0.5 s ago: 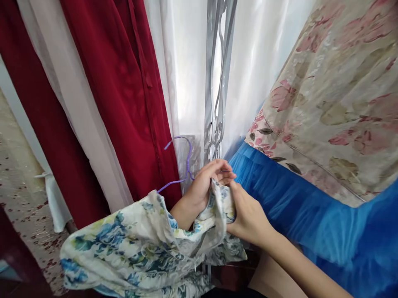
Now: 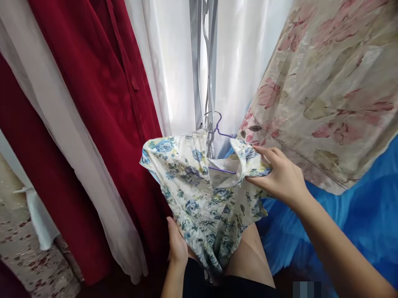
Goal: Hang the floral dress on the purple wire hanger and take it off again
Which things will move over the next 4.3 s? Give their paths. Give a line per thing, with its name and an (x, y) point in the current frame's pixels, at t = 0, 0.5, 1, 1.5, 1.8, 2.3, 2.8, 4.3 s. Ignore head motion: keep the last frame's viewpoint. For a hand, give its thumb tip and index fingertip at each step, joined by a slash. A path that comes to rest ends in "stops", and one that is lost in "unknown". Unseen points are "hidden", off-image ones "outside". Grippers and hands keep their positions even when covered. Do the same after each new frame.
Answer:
white and blue floral dress: (204, 195) (206, 212) (208, 211) (218, 201) (219, 201) (219, 197) (224, 197) (228, 198)
purple wire hanger: (216, 149) (216, 163) stops
left hand: (169, 214)/(179, 208) (195, 250)/(194, 247) (196, 250)/(191, 240) (219, 242)/(214, 233) (226, 239)/(228, 246) (229, 249)/(233, 253) (223, 184)/(227, 183) (172, 176)/(174, 175)
right hand: (249, 173)/(254, 148) (264, 221)/(265, 217) (231, 224)/(232, 242) (228, 231)/(227, 248) (228, 228)/(227, 246) (224, 161)/(223, 174) (229, 187)/(227, 198) (219, 224)/(218, 237)

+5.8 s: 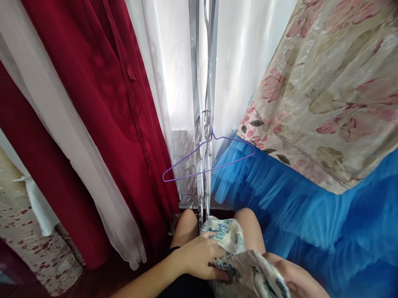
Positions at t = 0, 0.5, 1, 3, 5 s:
white and blue floral dress: (239, 261) (222, 264) (219, 232) (212, 198) (199, 201)
purple wire hanger: (210, 156) (210, 156) (210, 156) (209, 147) (205, 158)
left hand: (228, 282)/(222, 266) (198, 257)/(204, 222) (179, 224)/(170, 219) (179, 152)/(169, 159) (197, 239)/(190, 220)

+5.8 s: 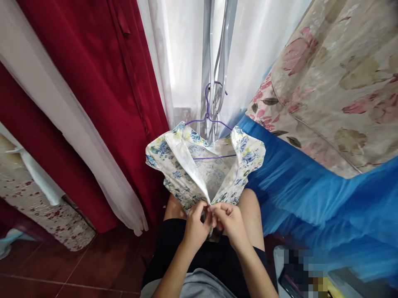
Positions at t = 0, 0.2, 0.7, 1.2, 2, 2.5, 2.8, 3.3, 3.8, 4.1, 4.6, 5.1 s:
white and blue floral dress: (204, 174) (202, 171) (206, 172) (212, 167) (221, 206) (234, 227) (241, 242) (246, 206) (212, 185) (210, 184) (205, 172) (210, 170)
purple wire hanger: (207, 135) (207, 135) (207, 135) (207, 135) (207, 135) (207, 135) (207, 135) (207, 135) (207, 135) (207, 135) (204, 127) (204, 126)
left hand: (208, 212)/(210, 212) (208, 216)/(209, 218) (205, 194)/(207, 194) (191, 126)/(192, 126) (210, 177)/(212, 180) (235, 214)/(243, 212) (217, 232)/(207, 236) (211, 207)/(203, 214) (197, 187)/(193, 194) (178, 183)/(171, 188) (159, 136)/(162, 135) (172, 120)/(169, 126)
right hand: (211, 206)/(209, 213) (215, 174)/(213, 180) (214, 143)/(211, 147) (212, 151)/(216, 159) (234, 202)/(231, 205) (238, 224)/(227, 218) (268, 243)/(254, 226) (280, 168)/(284, 172) (228, 123)/(230, 126) (229, 130)/(232, 133) (229, 141)/(224, 145) (247, 143)/(234, 149)

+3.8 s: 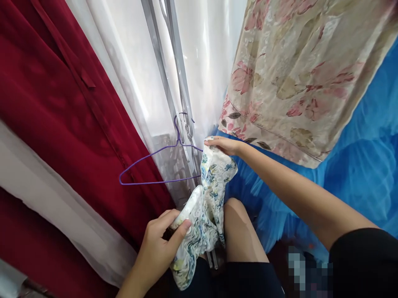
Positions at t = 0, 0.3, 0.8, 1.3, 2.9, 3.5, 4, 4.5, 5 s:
white and blue floral dress: (204, 211) (202, 211) (196, 197) (200, 194) (194, 195) (196, 210) (195, 206) (210, 190) (198, 190)
purple wire hanger: (176, 163) (176, 163) (184, 151) (182, 152) (212, 137) (195, 162) (198, 155) (196, 158) (196, 158)
left hand: (188, 220)/(186, 229) (169, 219)/(163, 227) (142, 171)/(145, 168) (151, 154)/(149, 159) (160, 196)/(180, 196) (178, 232)/(176, 227) (196, 250)/(190, 239) (215, 232)/(214, 224) (218, 237)/(227, 235)
right hand: (204, 144)/(207, 145) (206, 151)/(210, 152) (209, 161)/(206, 164) (225, 159)/(217, 166) (241, 164)/(243, 138) (239, 177)/(239, 148) (210, 215)/(217, 228) (217, 229)/(220, 241) (208, 166)/(210, 177)

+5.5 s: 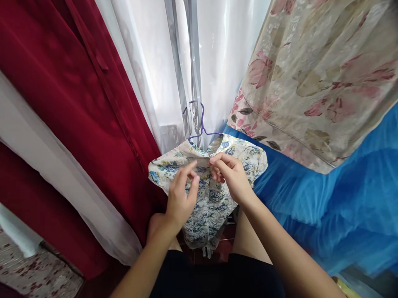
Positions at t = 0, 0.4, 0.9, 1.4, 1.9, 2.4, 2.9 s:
white and blue floral dress: (206, 186) (208, 185) (216, 195) (230, 217) (226, 268) (208, 218) (192, 194)
left hand: (197, 179)/(197, 164) (171, 145)/(173, 146) (185, 201)/(185, 204) (227, 209)/(231, 211) (214, 276)/(216, 279) (173, 217)/(169, 216) (164, 166)/(162, 168)
right hand: (210, 161)/(211, 168) (210, 175)/(214, 181) (242, 204)/(244, 214) (234, 209)/(219, 206) (229, 268)/(220, 262) (225, 182)/(219, 172) (210, 166)/(214, 172)

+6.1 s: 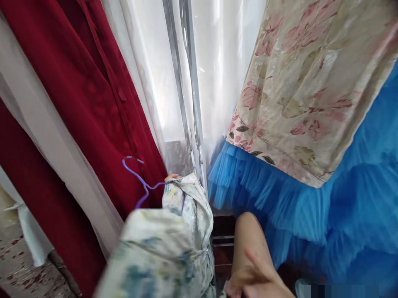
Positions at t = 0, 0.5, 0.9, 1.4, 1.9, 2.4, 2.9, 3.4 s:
white and blue floral dress: hidden hidden hidden (186, 208) (196, 206) (191, 202) (192, 207) (196, 191)
purple wire hanger: hidden hidden hidden (189, 166) (177, 161) stops

